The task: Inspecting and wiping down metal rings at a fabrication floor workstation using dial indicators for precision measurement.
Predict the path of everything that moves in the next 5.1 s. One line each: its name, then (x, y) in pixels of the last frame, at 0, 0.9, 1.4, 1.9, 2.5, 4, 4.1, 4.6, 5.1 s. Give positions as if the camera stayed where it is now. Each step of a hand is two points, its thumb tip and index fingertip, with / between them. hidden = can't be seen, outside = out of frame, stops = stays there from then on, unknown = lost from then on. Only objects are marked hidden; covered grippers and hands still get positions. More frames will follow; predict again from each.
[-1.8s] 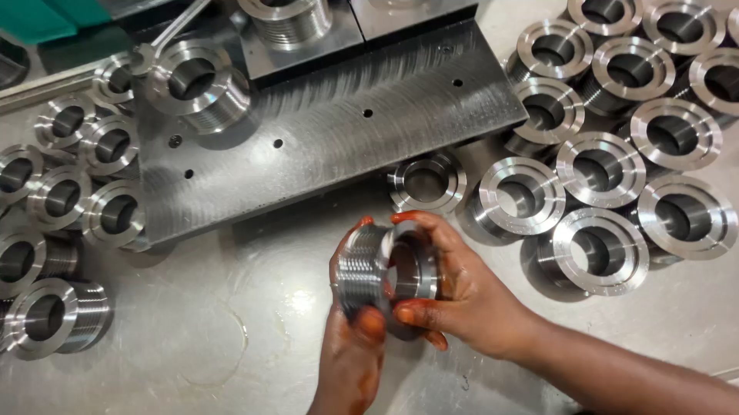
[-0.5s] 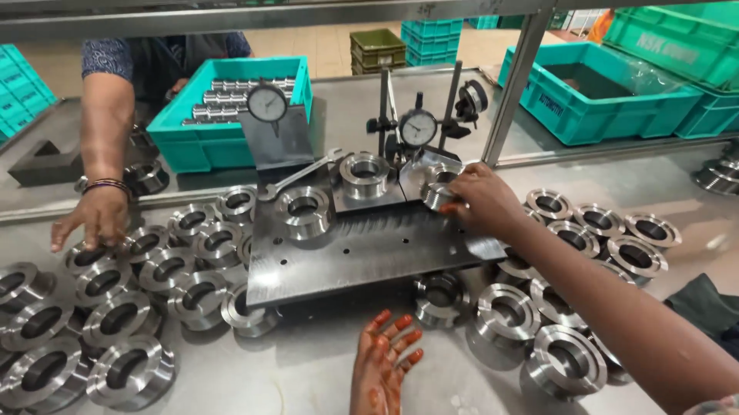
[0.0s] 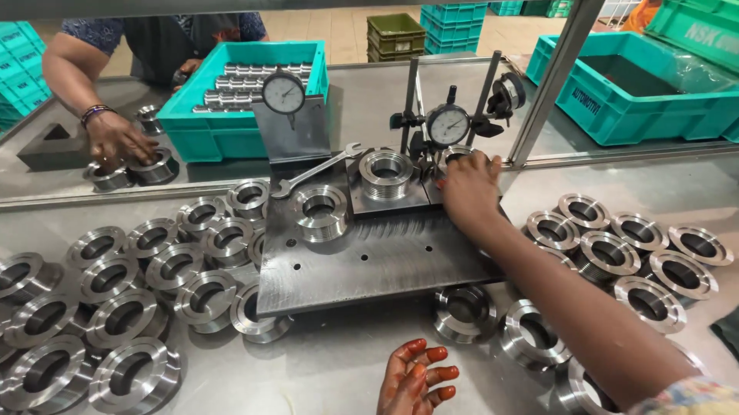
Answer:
grooved steel ring: (455, 164) (452, 172) (482, 374) (486, 350) stops
grooved steel ring: (206, 300) (210, 314) (299, 404) (448, 373) (464, 351) (463, 365) (467, 364) (432, 340) (414, 383)
left hand: (417, 362)/(421, 343) (269, 356)/(248, 316) outside/(302, 403) (471, 413)/(442, 339) (471, 406)/(473, 369) outside/(463, 391) outside/(469, 396) (393, 338)/(408, 327) (350, 368)/(391, 349)
right hand: (442, 182)/(451, 170) (432, 184)/(452, 182) outside/(493, 388) outside/(443, 318) (453, 394)/(448, 315) (469, 370)/(445, 331) (489, 337)/(442, 328) (456, 369)/(470, 312) (443, 406)/(450, 376)

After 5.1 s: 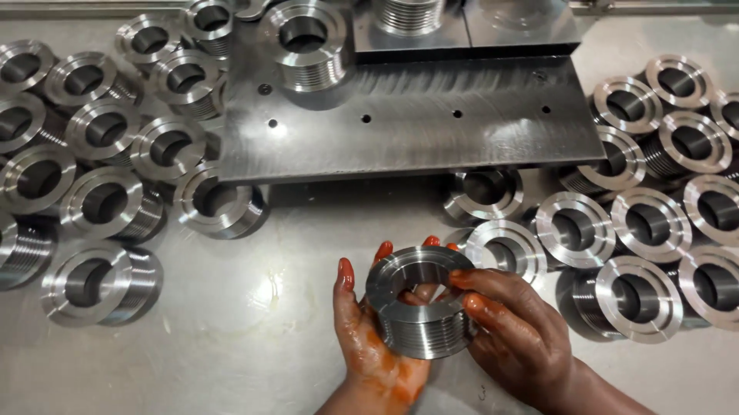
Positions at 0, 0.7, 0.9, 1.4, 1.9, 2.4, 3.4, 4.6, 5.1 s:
grooved steel ring: (420, 300) (431, 273) (431, 277) (438, 268) (578, 16) outside (540, 126) (553, 318) (553, 318)
grooved steel ring: (219, 202) (219, 202) (219, 202) (219, 202) (252, 199) (288, 228) (364, 234) (489, 294) (503, 292)
left hand: (339, 265)/(394, 244) (367, 254)/(415, 233) (382, 256)/(421, 239) (362, 244)/(422, 220) (297, 229)/(249, 204) (325, 246)/(288, 224) (394, 263)/(381, 234) (492, 346)/(496, 307) (496, 346)/(498, 312)
right hand: (451, 319)/(471, 300) (468, 356)/(502, 266) (430, 409)/(430, 278) (437, 322)/(437, 293) (567, 59)/(583, 35) (482, 6)/outside (542, 155)/(550, 143) (504, 240)/(457, 249) (529, 243)/(461, 246)

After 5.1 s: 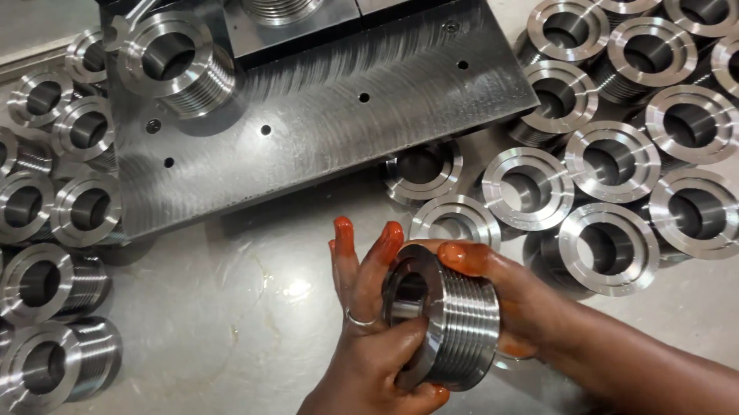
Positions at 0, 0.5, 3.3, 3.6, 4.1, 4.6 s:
grooved steel ring: (442, 316) (420, 286) outside (394, 138) (389, 234) (378, 229)
grooved steel ring: (55, 368) (55, 368) hidden (269, 280) (339, 269) (428, 297)
left hand: (451, 375)/(445, 337) (468, 366)/(429, 241) unknown
right hand: (456, 255)/(397, 263) (459, 242)/(417, 213) outside (414, 200)/(412, 172) (401, 298)/(395, 261) (430, 245)/(386, 236)

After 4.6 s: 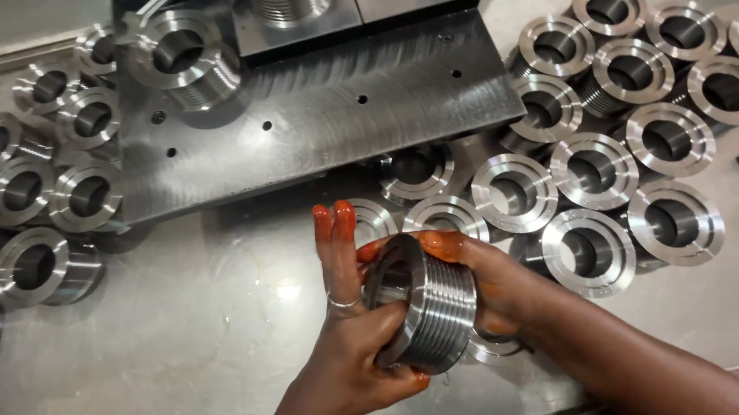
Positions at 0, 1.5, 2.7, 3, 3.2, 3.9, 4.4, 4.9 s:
grooved steel ring: (420, 303) (348, 270) outside outside outside outside (384, 370) hidden
grooved steel ring: (46, 266) (46, 266) (46, 266) (46, 266) (46, 266) (73, 308) (174, 334) (398, 342)
left hand: (430, 361)/(418, 323) (283, 257)/(356, 246) (378, 255)/(371, 226) (329, 237)/(310, 223) (163, 245)/(127, 237) (137, 305)/(90, 314) (145, 326)/(181, 307) (446, 361)/(411, 282)
right hand: (427, 250)/(381, 239) (394, 344)/(392, 305) (413, 10)/outside outside outside (376, 12)/outside (416, 412)/(404, 371) (391, 383)/(427, 238)

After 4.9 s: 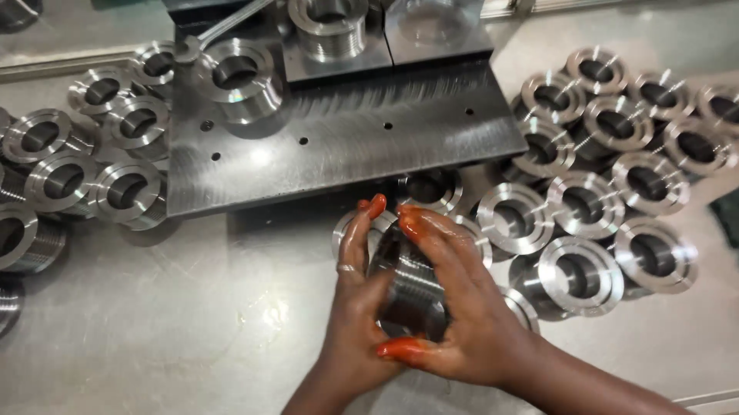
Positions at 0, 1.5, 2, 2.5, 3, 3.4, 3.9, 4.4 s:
grooved steel ring: (409, 288) (411, 247) (377, 262) (378, 269) (439, 19) outside (421, 3) (414, 12)
left hand: (444, 330)/(418, 261) (419, 302)/(398, 222) (322, 253)/(374, 236) (325, 261)/(369, 217) (385, 263)/(349, 230) (395, 272)/(377, 245) (404, 274)/(392, 255) (416, 271)/(405, 255)
right hand: (397, 339)/(434, 216) (444, 250)/(435, 202) (418, 340)/(422, 268) (415, 294)/(401, 259) (445, 70)/(443, 41) (408, 31)/(428, 19) (398, 36)/(425, 29) (401, 50)/(427, 44)

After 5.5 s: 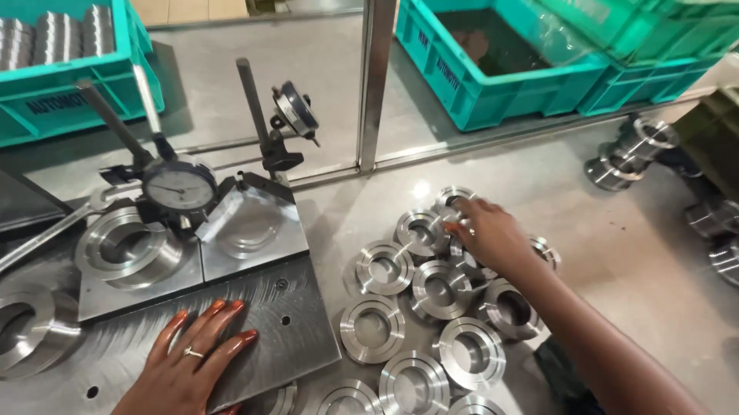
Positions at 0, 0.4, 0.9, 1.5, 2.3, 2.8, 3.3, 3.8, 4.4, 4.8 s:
bunch of steel rings: (448, 248) (451, 235) (435, 145) (352, 78) stops
bunch of steel rings: hidden hidden hidden hidden (464, 302) (467, 299) (410, 274) (425, 229) (424, 132) (359, 92)
left hand: (244, 408)/(245, 333) (244, 399)/(244, 332) (242, 350)/(254, 315) (238, 378)/(249, 328) (231, 412)/(243, 338) outside/(246, 339) outside/(247, 337) (236, 402)/(249, 326) (265, 337)/(258, 326) (266, 341)/(265, 330)
right hand: (450, 234)/(454, 212) (444, 261)/(430, 237) (429, 154)/(423, 138) (439, 144)/(436, 127) (462, 324)/(475, 276) (460, 334)/(448, 256) (417, 301)/(382, 275) (422, 243)/(404, 234) (410, 129)/(395, 117) (369, 88)/(360, 68)

